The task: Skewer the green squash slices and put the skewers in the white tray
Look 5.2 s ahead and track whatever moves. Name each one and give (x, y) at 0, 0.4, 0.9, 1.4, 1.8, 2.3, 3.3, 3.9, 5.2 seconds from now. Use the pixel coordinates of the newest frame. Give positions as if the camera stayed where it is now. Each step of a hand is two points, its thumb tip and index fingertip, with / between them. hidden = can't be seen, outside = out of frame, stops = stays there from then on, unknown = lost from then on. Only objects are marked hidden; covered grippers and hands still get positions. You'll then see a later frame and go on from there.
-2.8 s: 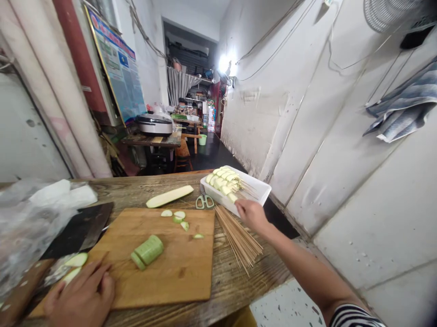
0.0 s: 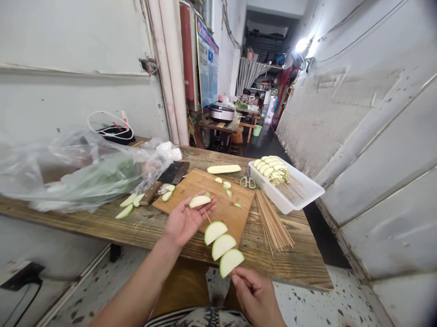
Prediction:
half-moon green squash slice: (199, 201) (202, 202) (202, 203) (203, 204) (204, 206) (206, 206) (206, 206) (206, 206) (209, 208)
left hand: (195, 198)/(206, 191) (199, 196)/(208, 192) (201, 198)/(209, 195) (201, 199)/(209, 194) (199, 196)/(211, 195) (203, 198)/(212, 196) (202, 199)/(211, 194) (202, 198)/(211, 195) (206, 200)/(214, 198)
right hand: (233, 275)/(227, 287) (233, 275)/(227, 287) (233, 275)/(226, 284) (232, 275)/(226, 287) (232, 275)/(226, 287) (235, 272)/(228, 286) (235, 280)/(234, 300) stops

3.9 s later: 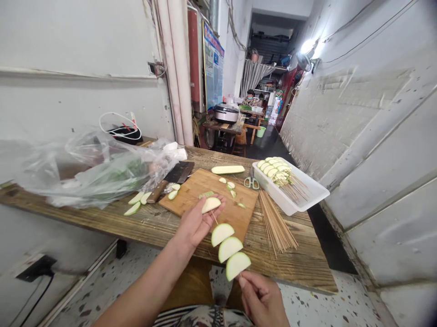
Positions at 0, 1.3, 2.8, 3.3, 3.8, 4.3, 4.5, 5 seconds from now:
half-moon green squash slice: (211, 204) (214, 207) (220, 209) (221, 209) (224, 213) stops
left hand: (207, 197)/(215, 194) (211, 199)/(219, 197) (217, 201)/(225, 200) (218, 201)/(227, 200) (223, 205)/(228, 205) stops
right hand: (239, 277)/(239, 297) (240, 278)/(238, 299) (239, 273)/(236, 291) (241, 274)/(235, 288) (240, 275)/(238, 295) stops

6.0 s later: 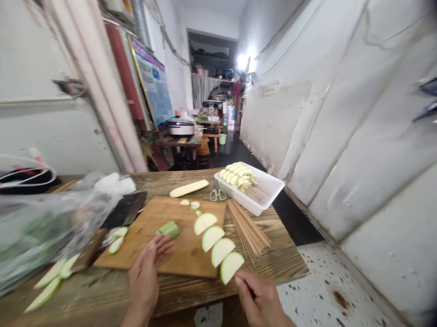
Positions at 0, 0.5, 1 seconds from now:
wooden skewer with green squash slices: (220, 249) (262, 165) (231, 177)
half-moon green squash slice: (205, 223) (254, 156) (221, 165)
right hand: (239, 280)/(235, 296) (267, 174)/(268, 174) (240, 191)/(240, 196)

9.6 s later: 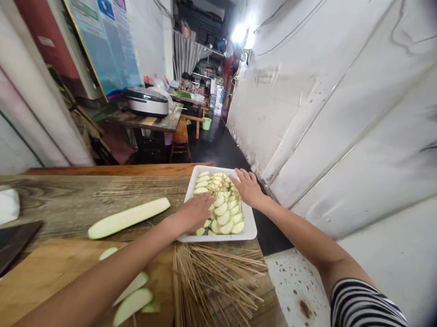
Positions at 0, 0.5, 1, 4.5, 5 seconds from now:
right hand: (239, 184)/(231, 174) (218, 206)/(229, 194) (227, 204)/(230, 200) unknown

